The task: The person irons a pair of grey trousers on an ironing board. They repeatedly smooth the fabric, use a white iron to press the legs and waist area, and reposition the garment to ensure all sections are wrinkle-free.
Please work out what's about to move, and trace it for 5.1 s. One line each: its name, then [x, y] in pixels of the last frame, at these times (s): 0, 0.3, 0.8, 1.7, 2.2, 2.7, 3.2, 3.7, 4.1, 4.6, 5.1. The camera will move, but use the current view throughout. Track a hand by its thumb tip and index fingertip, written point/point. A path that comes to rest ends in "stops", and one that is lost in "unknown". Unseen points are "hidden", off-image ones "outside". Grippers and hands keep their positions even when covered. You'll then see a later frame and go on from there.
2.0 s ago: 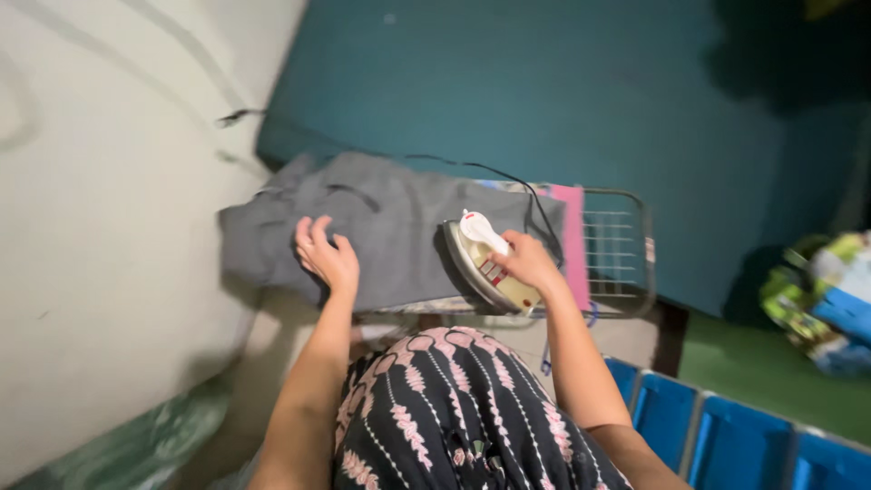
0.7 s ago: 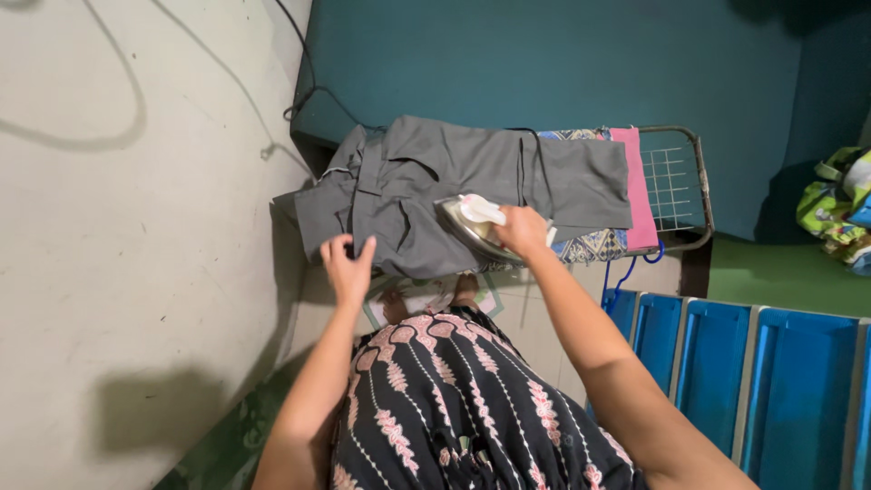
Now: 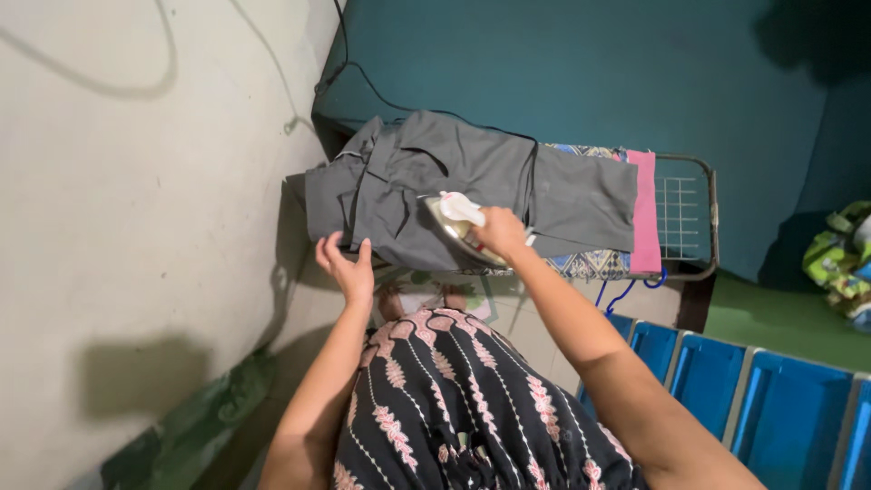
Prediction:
white corded iron: [465, 227] [489, 232] [434, 232] [464, 249] [434, 247] [447, 230] [424, 228] [437, 221] [403, 210] [401, 209] [402, 218]
grey trousers: [442, 184] [435, 192] [436, 188] [432, 194] [425, 190] [428, 185] [413, 190] [403, 195] [410, 195] [420, 194] [421, 199]
left hand: [366, 244]/[338, 238] [375, 260]/[356, 265] [381, 251]/[372, 254] [370, 255]/[370, 254] [349, 236]/[343, 236] [353, 242]/[354, 242] [342, 235]/[303, 221] [340, 228]/[321, 223] stops
right hand: [475, 230]/[475, 220] [502, 237]/[496, 227] [447, 232]/[442, 223] [482, 247]/[479, 239] [446, 245]/[441, 239] [457, 231]/[452, 224] [434, 231]/[430, 222] [441, 223]/[440, 221] [404, 209]/[402, 207] stops

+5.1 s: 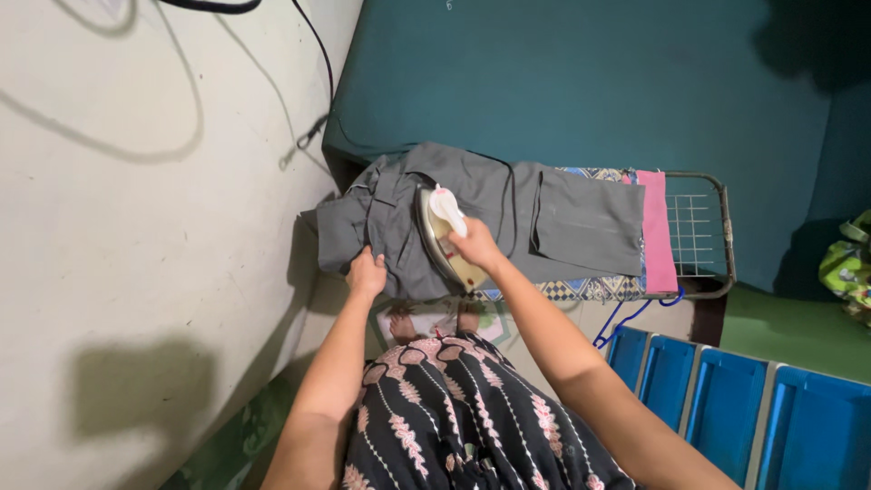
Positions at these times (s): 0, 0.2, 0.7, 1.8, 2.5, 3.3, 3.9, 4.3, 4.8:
white corded iron: [449, 237] [448, 239] [453, 244] [486, 238] [467, 225] [468, 235] [472, 235] [443, 242] [448, 254]
grey trousers: [470, 218] [470, 219] [470, 217] [433, 225] [435, 230] [438, 231] [446, 231] [457, 224] [457, 226]
left hand: [381, 254]/[369, 246] [380, 254]/[367, 244] [382, 251]/[367, 242] [345, 295]/[318, 319] [362, 214]/[342, 216] [363, 214]/[347, 213] stops
right hand: [451, 234]/[449, 226] [452, 241]/[449, 239] [457, 241]/[459, 233] [494, 234]/[489, 232] [474, 225]/[473, 217] [477, 237]/[477, 231] [474, 235]/[478, 229] [434, 243]/[437, 240] [436, 251]/[440, 257]

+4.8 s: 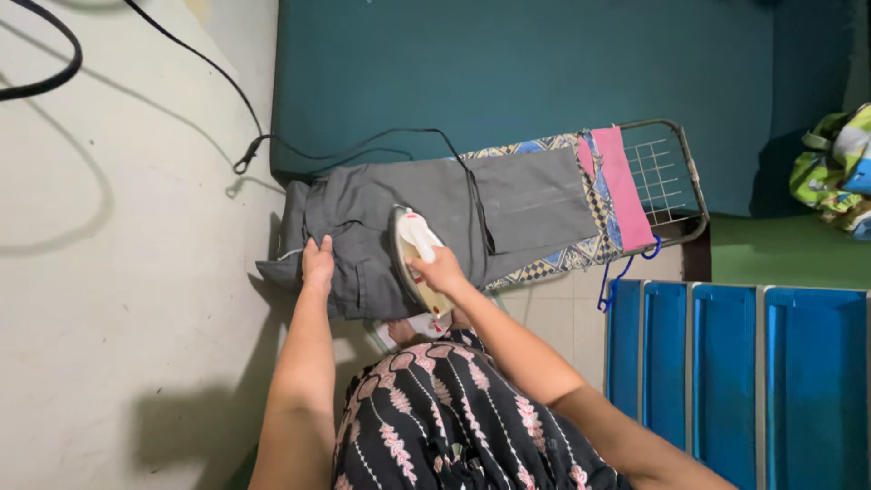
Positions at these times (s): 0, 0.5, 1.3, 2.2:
white corded iron: [419, 259] [427, 234] [400, 235] [449, 204]
grey trousers: [429, 225] [411, 226] [424, 225] [411, 224]
left hand: [328, 236]/[320, 236] [328, 236]/[313, 237] [332, 235]/[325, 236] [328, 239]/[292, 233]
right hand: [406, 258]/[413, 262] [418, 231]/[423, 233] [395, 238]/[398, 233] [440, 200]/[443, 205]

